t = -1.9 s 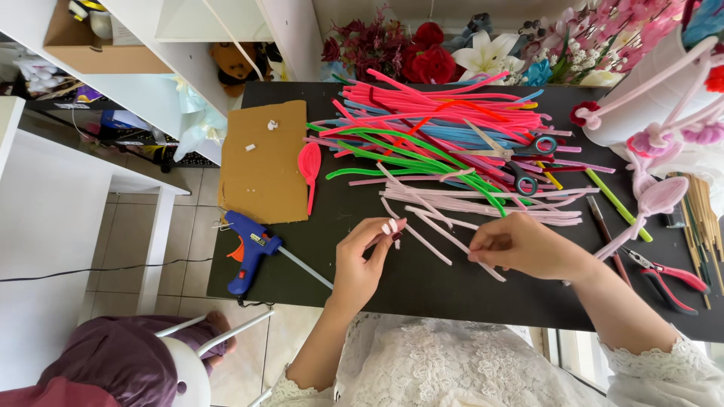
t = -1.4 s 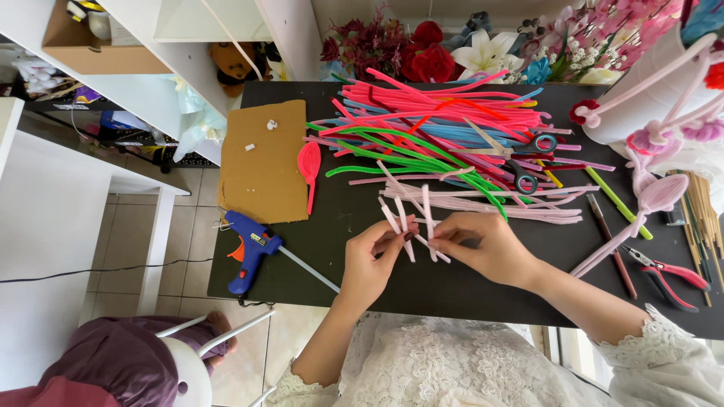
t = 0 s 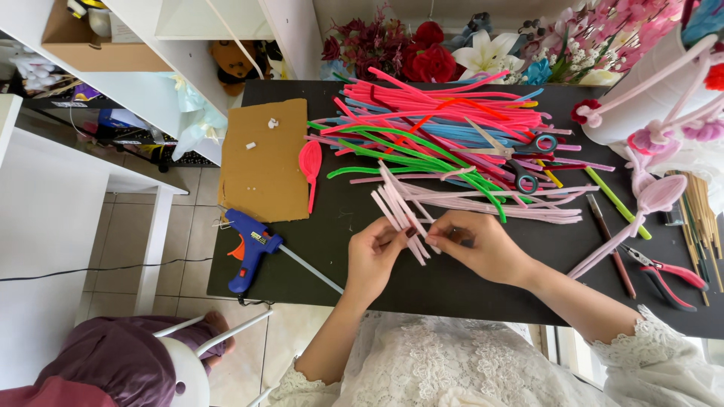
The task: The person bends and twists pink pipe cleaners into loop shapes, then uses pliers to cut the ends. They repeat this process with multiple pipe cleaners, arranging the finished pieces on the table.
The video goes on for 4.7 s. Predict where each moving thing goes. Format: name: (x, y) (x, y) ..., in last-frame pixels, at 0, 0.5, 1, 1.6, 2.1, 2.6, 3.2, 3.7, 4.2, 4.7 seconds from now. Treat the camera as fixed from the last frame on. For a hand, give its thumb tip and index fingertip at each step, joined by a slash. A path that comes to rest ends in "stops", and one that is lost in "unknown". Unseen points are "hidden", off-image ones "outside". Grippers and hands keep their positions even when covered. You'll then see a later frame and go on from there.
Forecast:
bunch of short pale pink pipe cleaners: (399, 217) (403, 224) (390, 219) (406, 220) (406, 230) (397, 219) (407, 218) (414, 228) (416, 223) (426, 210)
left hand: (412, 231)/(412, 219) (410, 232)/(417, 225) (394, 229)/(402, 225) (403, 232)/(411, 225) (403, 236)/(411, 228) (402, 232)/(410, 225) (406, 238)/(415, 228) (405, 239)/(419, 235) (411, 243)/(424, 231) (432, 243)/(443, 249)
right hand: (431, 243)/(425, 235) (431, 251)/(427, 243) (426, 221)/(426, 218) (420, 240)/(414, 233) (440, 222)/(435, 218) (448, 219)/(442, 215) (415, 237)/(412, 231) (409, 243)/(402, 212) (408, 228)/(405, 235) (420, 189)/(412, 197)

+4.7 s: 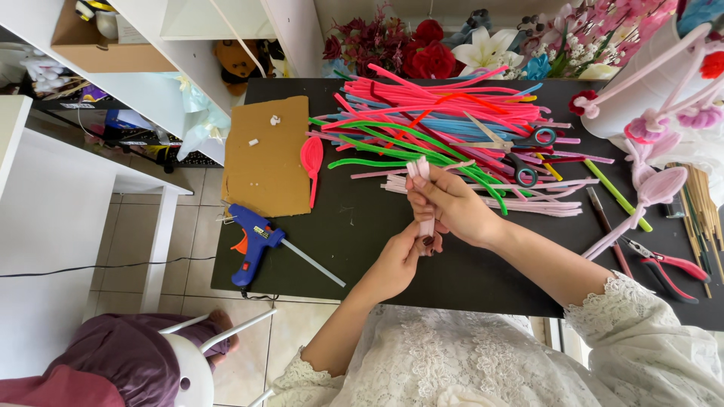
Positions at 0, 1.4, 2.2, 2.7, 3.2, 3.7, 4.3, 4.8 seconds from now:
bunch of short pale pink pipe cleaners: (423, 200) (472, 196) (502, 213) (499, 213) (524, 224) (538, 204) (537, 191) (530, 176)
left hand: (430, 234)/(441, 240) (446, 253)/(452, 244) (445, 260)/(439, 245) (444, 265)/(446, 237) (452, 256)/(420, 224) (444, 238)/(428, 206) (444, 227)/(439, 220) (421, 197)/(422, 196)
right hand: (417, 179)/(409, 187) (484, 157)/(469, 165) (535, 178)/(525, 178) (531, 174)/(524, 173) (552, 207)/(536, 210) (573, 175)/(561, 174) (565, 160)/(554, 159) (548, 139)/(534, 141)

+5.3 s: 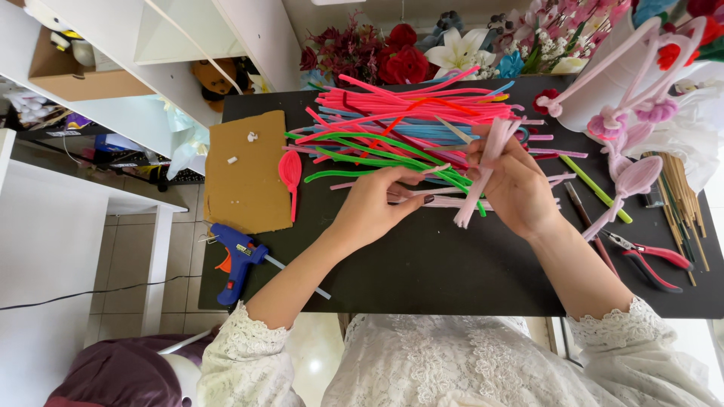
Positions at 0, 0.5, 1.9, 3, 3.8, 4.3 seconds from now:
bunch of short pale pink pipe cleaners: (484, 172) (439, 180) (400, 198) stops
short pale pink pipe cleaner: hidden hidden hidden (383, 205) (387, 242) (389, 250)
left hand: (425, 200)/(424, 178) (447, 209)/(451, 191) (383, 231)/(373, 215) (414, 232)/(413, 214) (434, 274)/(434, 258) (435, 261)/(437, 260)
right hand: (486, 163)/(476, 131) (445, 185)/(438, 167) (435, 208)/(426, 195) (440, 245)/(437, 235) (441, 270)/(441, 270) (448, 263)/(449, 267)

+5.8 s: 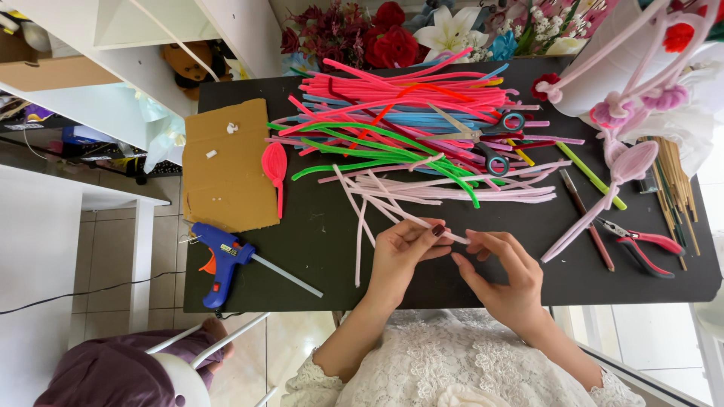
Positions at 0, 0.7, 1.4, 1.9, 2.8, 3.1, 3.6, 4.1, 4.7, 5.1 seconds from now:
short pale pink pipe cleaner: (419, 220) (409, 223) (404, 199) (390, 226) (412, 212) (396, 219) (373, 230) stops
short pale pink pipe cleaner: (359, 241) (359, 241) (359, 241) (359, 241) (372, 233) (353, 238) (343, 249) (368, 257) stops
left hand: (440, 231)/(445, 222) (443, 237)/(443, 227) (396, 234)/(402, 229) (416, 235)/(417, 221) (367, 259)/(356, 240) (343, 264)/(344, 253) (341, 266)/(342, 258) (344, 271)/(355, 263) (368, 272)/(383, 265) (337, 258)/(345, 246)
right hand: (458, 255)/(468, 234) (466, 244)/(469, 245) (444, 230)/(441, 226) (449, 240)/(445, 238) (462, 231)/(458, 225) (441, 249)/(440, 239) (434, 215)/(429, 207) (448, 163)/(460, 161) (468, 161)/(450, 172) (429, 169)/(437, 180)

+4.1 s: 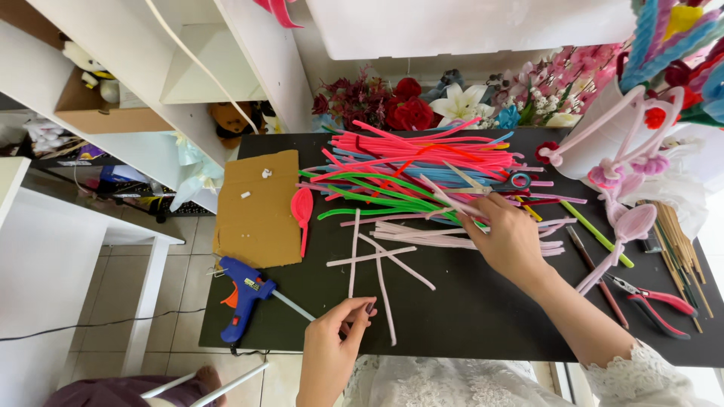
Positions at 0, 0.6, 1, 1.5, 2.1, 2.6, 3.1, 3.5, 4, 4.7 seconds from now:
small bunch of pale pink pipe cleaners: (455, 205) (462, 195) (450, 204) (611, 196) (617, 218) (455, 180) (633, 213) outside (489, 253) (459, 228)
long green pipe cleaner: (405, 189) (405, 189) (405, 189) (454, 191) (463, 206) (444, 199) (456, 197) (474, 181) (459, 176) (459, 176)
left hand: (367, 310)/(376, 302) (389, 312)/(402, 306) (360, 296)/(368, 286) (345, 285)/(352, 269) (351, 290)/(359, 273) (346, 288)/(353, 272) (419, 220)/(441, 199) (461, 185)/(469, 177) (420, 186)/(431, 171) (348, 262)/(338, 250)
right hand: (463, 214)/(473, 214) (481, 213)/(466, 222) (446, 219)/(454, 229) (590, 193)/(567, 195) (594, 212)/(574, 204) (461, 192)/(449, 180) (593, 208)/(551, 191) outside/(694, 218) (488, 268)/(490, 265) (463, 241)/(451, 241)

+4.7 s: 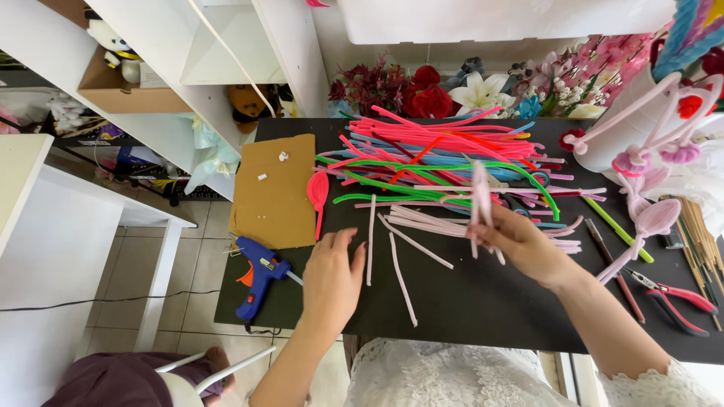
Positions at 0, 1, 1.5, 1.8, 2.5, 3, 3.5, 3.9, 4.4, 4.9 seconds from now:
short pale pink pipe cleaner: (416, 244) (462, 266) (543, 262) (531, 245) (531, 240) (518, 240) (520, 257) (531, 270) (542, 260) (542, 269)
short pale pink pipe cleaner: (371, 240) (367, 261) (384, 249) stops
small bunch of pale pink pipe cleaners: (481, 209) (571, 263) stops
left hand: (364, 244)/(354, 232) (375, 277)/(369, 272) (482, 263)/(496, 243) (461, 236)/(454, 209) (484, 238)/(501, 224) (477, 236)/(503, 246) (493, 252)/(506, 268) (489, 262)/(508, 273) (491, 285)/(493, 299) (480, 291)/(491, 289)
right hand: (479, 229)/(467, 228) (452, 275)/(454, 272) (495, 287)/(490, 279) (519, 274)/(527, 260) (486, 252)/(485, 241) (507, 247)/(507, 228) (492, 248)/(488, 246) (497, 258)/(495, 263) (513, 255)/(501, 263) (525, 258)/(514, 263)

